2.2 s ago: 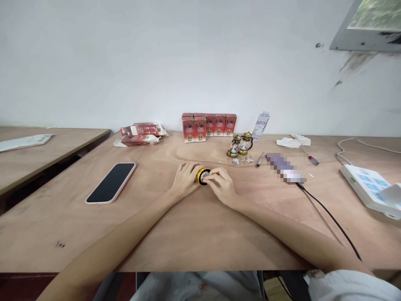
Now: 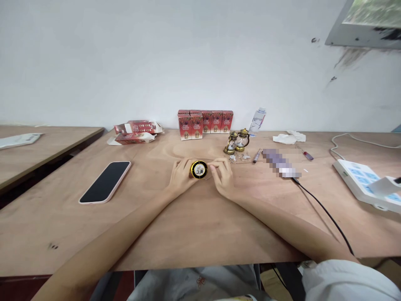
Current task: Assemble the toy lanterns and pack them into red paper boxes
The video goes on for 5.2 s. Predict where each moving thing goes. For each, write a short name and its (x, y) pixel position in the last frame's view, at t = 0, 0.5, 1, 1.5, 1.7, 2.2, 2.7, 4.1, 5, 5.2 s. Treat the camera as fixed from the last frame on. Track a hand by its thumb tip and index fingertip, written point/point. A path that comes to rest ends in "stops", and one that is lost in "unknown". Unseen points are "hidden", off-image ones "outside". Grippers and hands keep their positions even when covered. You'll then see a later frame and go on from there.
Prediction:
shiny gold toy lantern: (198, 170) (198, 169) (198, 169) (198, 169) (198, 170) (200, 172) (199, 169) (196, 166) (189, 164) (189, 164)
left hand: (201, 173)/(198, 163) (201, 173)/(198, 163) (201, 174)/(198, 163) (201, 173)/(197, 163) (201, 173)/(198, 164) (201, 175)/(200, 166) (200, 173)/(197, 165) (198, 173)/(193, 163) (193, 169)/(188, 159) (193, 168)/(188, 159)
right hand: (212, 167)/(206, 165) (219, 163)/(216, 160) (218, 164)/(218, 166) (218, 164)/(217, 167) (208, 174)/(209, 177) (206, 174)/(204, 177) (203, 179)/(200, 180) (231, 282)/outside (197, 176)/(195, 174) (198, 176)/(196, 175)

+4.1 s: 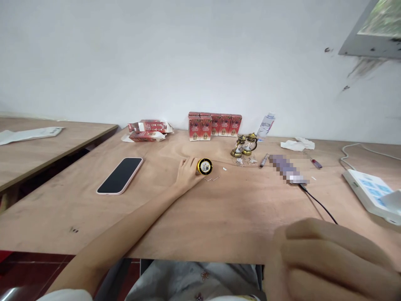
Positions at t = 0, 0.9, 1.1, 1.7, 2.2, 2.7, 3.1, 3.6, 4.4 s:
small white battery cover: hidden (202, 176) (202, 176) (205, 173) (208, 169) (206, 171) (206, 171) (203, 169) (202, 167)
right hand: (243, 267)/(271, 293) (204, 176)/(203, 174) (206, 176)/(204, 174) (205, 179)/(203, 181) (214, 170)/(210, 170) (212, 172)/(206, 171) (210, 173)/(205, 173) (206, 177)/(201, 169) (206, 177)/(200, 167)

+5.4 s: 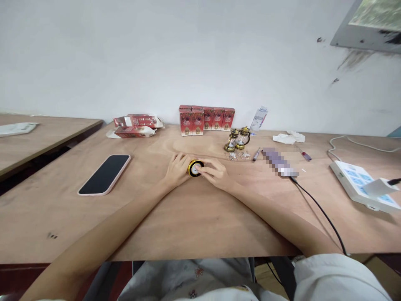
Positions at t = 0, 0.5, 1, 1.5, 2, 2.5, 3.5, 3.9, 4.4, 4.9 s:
shiny gold toy lantern: (194, 167) (193, 167) (194, 166) (193, 165) (194, 163) (196, 165) (195, 169) (192, 163) (179, 153) (179, 154)
left hand: (197, 167)/(196, 161) (198, 168)/(196, 161) (196, 167)/(194, 159) (195, 166)/(192, 159) (193, 165)/(191, 158) (196, 165)/(195, 158) (196, 166)/(197, 162) (195, 164)/(191, 157) (182, 150)/(180, 149) (176, 149)/(168, 147)
right hand: (201, 171)/(196, 170) (201, 172)/(197, 171) (210, 161)/(207, 157) (222, 165)/(213, 163) (213, 161)/(211, 162) (202, 172)/(199, 172) (196, 175)/(202, 167) (204, 167)/(205, 162) (196, 175)/(201, 165) (204, 170)/(199, 169)

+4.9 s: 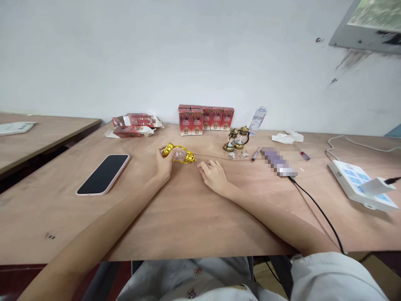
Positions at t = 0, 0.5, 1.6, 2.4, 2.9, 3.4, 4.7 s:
shiny gold toy lantern: (179, 154) (176, 152) (183, 156) (185, 158) (185, 160) (185, 161) hidden
left hand: (175, 148)/(167, 147) (169, 146)/(167, 149) (178, 148)/(176, 153) (178, 150)/(178, 154) stops
right hand: (203, 170)/(199, 169) (198, 173)/(190, 171) (209, 157)/(206, 157) (209, 158)/(206, 158) (207, 160)/(202, 159) (206, 161)/(201, 161) (212, 159)/(209, 158)

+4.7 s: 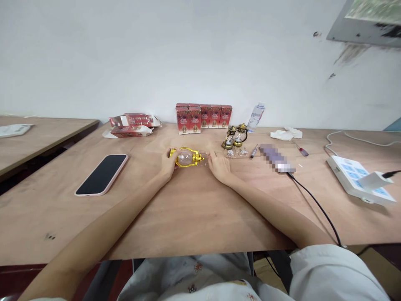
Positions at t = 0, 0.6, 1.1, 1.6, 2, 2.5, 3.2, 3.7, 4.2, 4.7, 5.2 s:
shiny gold toy lantern: hidden (190, 155) (194, 155) (195, 163) stops
red paper box with white flaps: (130, 131) (130, 131) (130, 131) (130, 131) (130, 131) (128, 132) (148, 134) (175, 143) (183, 139) stops
right hand: (211, 158)/(207, 156) (213, 154)/(209, 153) (199, 171)/(190, 169) (200, 171)/(193, 168) (200, 171)/(195, 170) (202, 171)/(195, 170) (200, 143)/(198, 147) (197, 147)/(199, 141) (197, 143)/(197, 146) (198, 144)/(199, 141) (198, 148)/(197, 151)

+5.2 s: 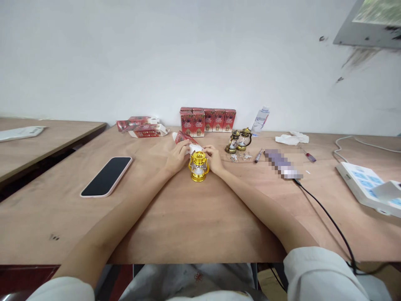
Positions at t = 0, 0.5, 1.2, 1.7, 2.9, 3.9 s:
red paper box with white flaps: (187, 143) (188, 142) (189, 142) (181, 138) (183, 136) (190, 128)
left hand: (190, 152)/(191, 151) (193, 155)/(194, 142) (193, 152)/(194, 142) (188, 151)/(192, 145) (186, 147)/(191, 142) (200, 141)/(203, 133)
right hand: (201, 151)/(200, 155) (202, 151)/(197, 144) (203, 150)/(196, 143) (202, 152)/(196, 148) (197, 143)/(197, 142) (208, 124)/(208, 122)

